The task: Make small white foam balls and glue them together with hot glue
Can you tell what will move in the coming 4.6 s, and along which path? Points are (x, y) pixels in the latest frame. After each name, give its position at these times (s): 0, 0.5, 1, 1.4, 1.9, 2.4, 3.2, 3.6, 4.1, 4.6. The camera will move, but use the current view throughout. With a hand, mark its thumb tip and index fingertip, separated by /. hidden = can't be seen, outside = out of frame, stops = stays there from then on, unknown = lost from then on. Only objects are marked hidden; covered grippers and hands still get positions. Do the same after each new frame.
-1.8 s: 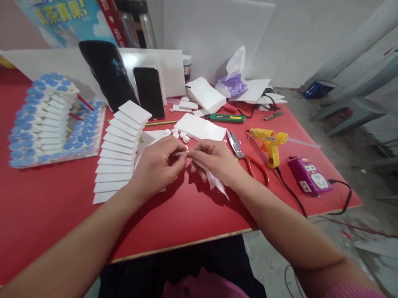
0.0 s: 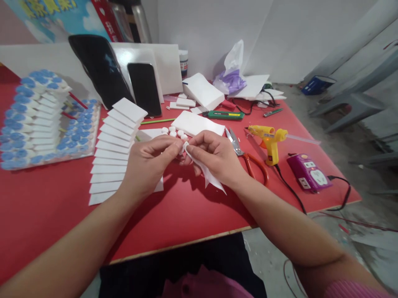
white tissue strip with a twisted ball end: (203, 168) (204, 168) (186, 147) (206, 175) (206, 175) (203, 178) (210, 176) (211, 177) (209, 169) (204, 168)
left hand: (184, 145)/(186, 156) (190, 149)/(183, 145) (190, 149)/(185, 148) (188, 149)/(184, 148) (189, 150)/(187, 151) (182, 150)/(186, 154) (191, 154)/(187, 154) (192, 155)/(187, 155) (191, 151)/(187, 152) (187, 148)/(182, 149)
right hand: (182, 146)/(191, 151) (183, 145)/(192, 150) (188, 147)/(192, 151) (185, 144)/(187, 149) (185, 152)/(194, 152) (181, 150)/(190, 152) (183, 152)/(191, 155) (188, 155)/(191, 156) (189, 139)/(193, 149) (184, 151)/(192, 153)

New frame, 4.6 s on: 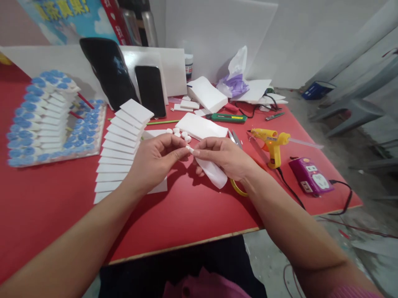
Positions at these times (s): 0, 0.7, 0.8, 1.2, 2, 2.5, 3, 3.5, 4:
left hand: (193, 149)/(188, 150) (195, 153)/(191, 153) (194, 151)/(191, 153) (191, 148)/(191, 149) (192, 152)/(196, 149) (188, 149)/(192, 151) (193, 148)/(193, 148) (189, 149)/(189, 144) (193, 151)/(194, 148)
right hand: (191, 152)/(197, 154) (192, 157)/(199, 157) (190, 154)/(197, 155) (192, 149)/(198, 152) (194, 152)/(198, 155) (191, 151)/(198, 154) (194, 150)/(200, 155) (203, 128)/(190, 155) (196, 148)/(189, 151)

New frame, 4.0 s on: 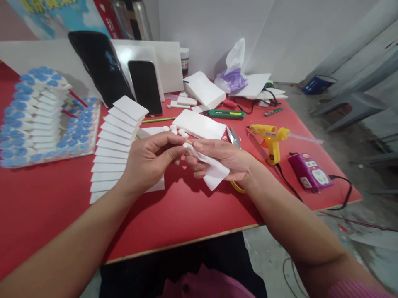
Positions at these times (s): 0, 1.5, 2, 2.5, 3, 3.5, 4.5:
white tissue strip with a twisted ball end: (210, 167) (202, 170) (198, 168) (198, 170) (198, 169) (199, 168) (206, 164)
left hand: (188, 148)/(189, 146) (191, 152)/(189, 150) (191, 151)/(187, 150) (194, 154)/(188, 149) (195, 151)/(193, 153) (190, 152)/(193, 153) (186, 148)/(192, 147)
right hand: (190, 146)/(184, 149) (191, 152)/(192, 158) (190, 149)/(194, 153) (190, 152)/(192, 155) (190, 151)/(194, 153) (188, 152)/(196, 154) (191, 136)/(186, 147)

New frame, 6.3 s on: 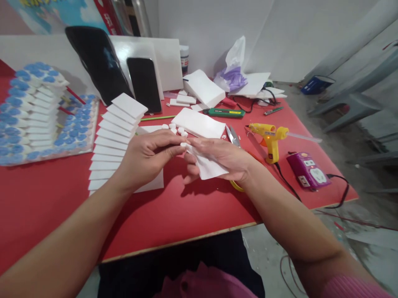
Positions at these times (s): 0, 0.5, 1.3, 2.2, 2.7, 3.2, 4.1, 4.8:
white tissue strip with a twisted ball end: (205, 165) (188, 145) (189, 142) (186, 146) (189, 144) (196, 143) (203, 154) (193, 145)
right hand: (187, 140)/(182, 148) (188, 146)/(190, 152) (187, 144)/(189, 149) (189, 148)/(191, 155) (189, 146)/(193, 150) (189, 144)/(195, 147) (193, 136)/(182, 140) (191, 148)/(196, 152)

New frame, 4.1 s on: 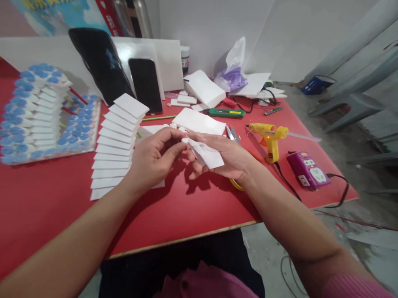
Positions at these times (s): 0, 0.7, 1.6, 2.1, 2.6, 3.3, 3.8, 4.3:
white tissue strip with a twisted ball end: (203, 153) (193, 145) (195, 148) (188, 146) (184, 148) (195, 150) (192, 146) (194, 146)
left hand: (186, 143)/(188, 140) (191, 147)/(189, 145) (193, 150)/(190, 146) (195, 150)/(189, 148) (193, 153)/(189, 146) (189, 145)/(191, 142) (190, 143)/(191, 141) (193, 146)/(190, 143)
right hand: (193, 136)/(183, 140) (191, 148)/(197, 152) (190, 153)/(192, 145) (193, 148)/(193, 155) (190, 151)/(189, 158) (196, 127)/(189, 143) (187, 144)/(181, 139) (193, 148)/(197, 156)

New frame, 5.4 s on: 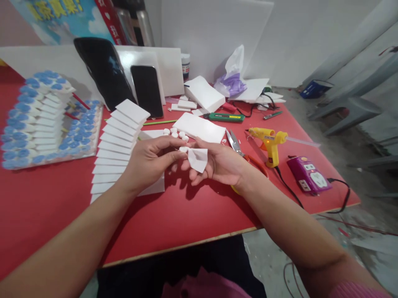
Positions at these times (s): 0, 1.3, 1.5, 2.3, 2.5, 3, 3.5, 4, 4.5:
white tissue strip with a twisted ball end: (195, 157) (185, 155) (185, 154) (187, 149) (186, 150) (192, 150) (185, 146) (188, 149) (185, 148)
left hand: (187, 153)/(189, 147) (195, 165)/(183, 155) (194, 162)/(188, 152) (192, 153)/(192, 150) (190, 153)/(189, 150) (190, 150)/(191, 146) (188, 148)/(188, 146) (195, 153)/(186, 151) (190, 150)/(191, 147)
right hand: (194, 139)/(183, 152) (191, 159)/(192, 166) (191, 158)/(191, 165) (190, 151)/(192, 159) (193, 155)/(191, 160) (191, 140)/(186, 148) (187, 145)/(187, 150) (198, 153)/(197, 159) (189, 152)/(192, 157)

